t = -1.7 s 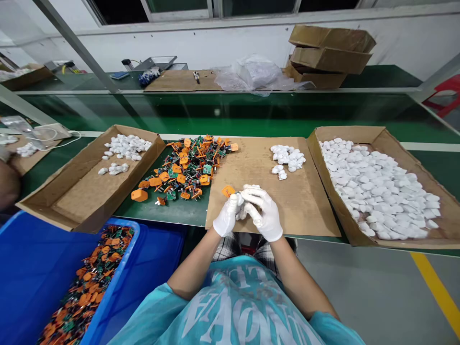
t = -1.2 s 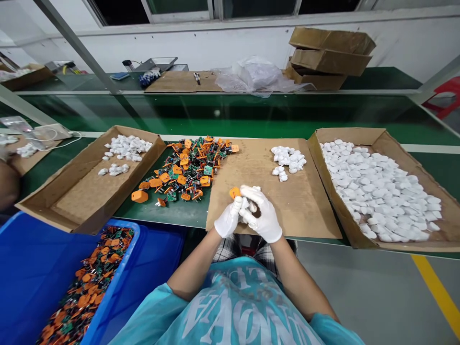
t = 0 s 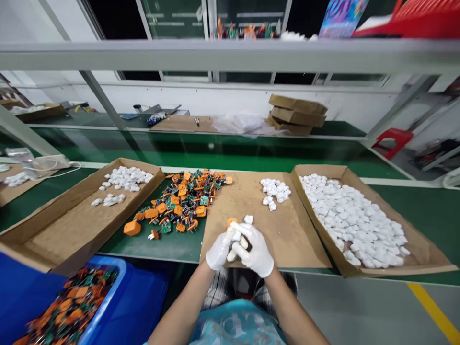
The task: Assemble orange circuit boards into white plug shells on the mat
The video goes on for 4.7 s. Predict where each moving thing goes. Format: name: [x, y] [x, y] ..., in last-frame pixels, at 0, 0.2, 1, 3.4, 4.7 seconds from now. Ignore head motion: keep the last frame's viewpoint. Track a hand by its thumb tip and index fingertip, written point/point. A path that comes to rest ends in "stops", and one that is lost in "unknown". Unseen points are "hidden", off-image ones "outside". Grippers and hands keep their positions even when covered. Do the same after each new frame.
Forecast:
circuit board with orange plug: [232, 223] [234, 223] [232, 221] hidden [188, 169]
white plug shell: [236, 235] [236, 234] [235, 231] hidden [188, 172]
left hand: [232, 225]/[243, 247] [236, 226]/[243, 245] [237, 224]/[247, 240] [246, 198]/[242, 211] [254, 220]/[261, 214]

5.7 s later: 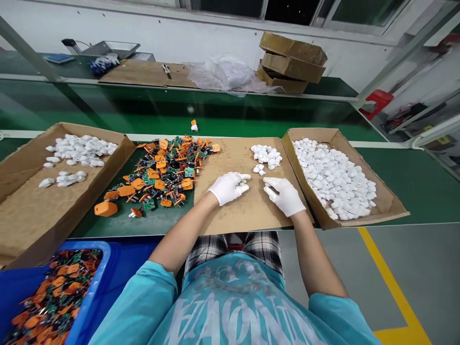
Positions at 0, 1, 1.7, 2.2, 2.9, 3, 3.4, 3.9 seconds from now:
circuit board with orange plug: hidden [176, 189] [216, 195] [235, 210] [235, 215] [235, 213] [236, 211] [238, 216]
left hand: [247, 187]/[250, 178] [184, 190]/[176, 180] [220, 191]/[215, 189] [232, 199]/[230, 197] [236, 210]/[227, 200] [235, 211]/[227, 197] [238, 213]/[230, 198] [233, 206]/[234, 195]
right hand: [267, 186]/[262, 182] [245, 204]/[241, 194] [218, 217]/[213, 215] [237, 200]/[231, 194] [236, 208]/[235, 197] [237, 209]/[236, 197] [240, 210]/[236, 205] [238, 209]/[233, 205]

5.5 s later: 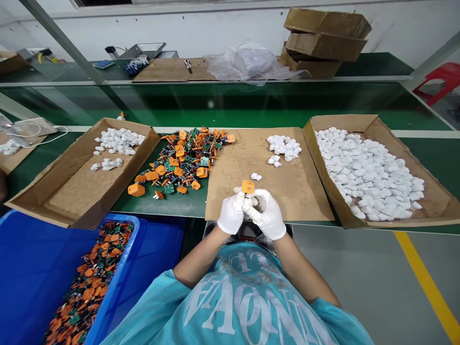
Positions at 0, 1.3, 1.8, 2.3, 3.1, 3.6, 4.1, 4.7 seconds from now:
circuit board with orange plug: [248, 189] [230, 199] [235, 186] [226, 201] [238, 191] [232, 190] stops
left hand: [242, 190]/[251, 208] [251, 199]/[250, 192] [252, 197]/[242, 211] [242, 195]/[245, 206] [246, 196]/[246, 210] [234, 194]/[247, 212] [233, 193]/[243, 219] [236, 193]/[245, 219]
right hand: [242, 205]/[246, 196] [247, 203]/[245, 193] [239, 211]/[234, 192] [246, 205]/[245, 191] [240, 210]/[239, 193] [237, 211]/[238, 193] [239, 209]/[238, 199] [240, 201]/[240, 199]

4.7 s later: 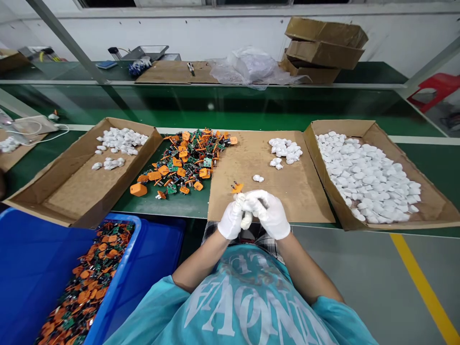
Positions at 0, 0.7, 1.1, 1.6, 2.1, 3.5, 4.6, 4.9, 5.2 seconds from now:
circuit board with orange plug: [238, 190] [235, 204] [238, 203] [239, 189] [250, 186] [245, 183] [248, 188] [247, 180] [246, 182]
white plug shell: [246, 204] [246, 197] [249, 199] [248, 205] [250, 199] [248, 193] [253, 196] [250, 198] [248, 196]
left hand: [241, 194]/[248, 220] [252, 200]/[253, 199] [255, 202]/[248, 209] [236, 194]/[256, 216] [246, 191]/[249, 215] [241, 187]/[251, 207] [252, 196]/[253, 207] [239, 188]/[250, 212] [246, 191]/[246, 210]
right hand: [245, 201]/[244, 200] [249, 204]/[247, 194] [250, 208]/[246, 192] [243, 213]/[241, 199] [249, 191]/[257, 197] [248, 196]/[244, 190] [250, 203]/[249, 192] [244, 201]/[243, 193] [246, 197]/[252, 197]

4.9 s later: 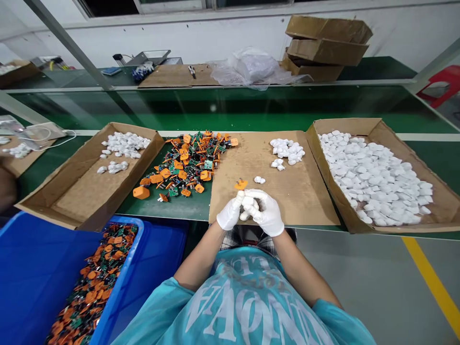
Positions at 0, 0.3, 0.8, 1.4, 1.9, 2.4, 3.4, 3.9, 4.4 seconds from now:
circuit board with orange plug: [241, 186] [239, 189] [227, 179] [212, 176] hidden hidden [226, 113] stops
white plug shell: [248, 202] [246, 200] [244, 196] [242, 195] [227, 164] [228, 149] [229, 118] stops
white plug shell: [259, 179] [259, 179] [259, 179] [259, 179] [259, 179] [259, 179] [254, 189] [251, 188] [249, 192]
left hand: [239, 190]/[251, 215] [246, 194]/[247, 212] [244, 185]/[251, 210] [242, 190]/[254, 208] [218, 165]/[235, 179] [234, 165]/[242, 166] [257, 186]/[260, 184] [257, 186]/[260, 184] [253, 183]/[250, 204]
right hand: [245, 204]/[244, 195] [246, 200]/[252, 199] [244, 199]/[244, 193] [241, 201]/[236, 189] [233, 168]/[225, 160] unknown

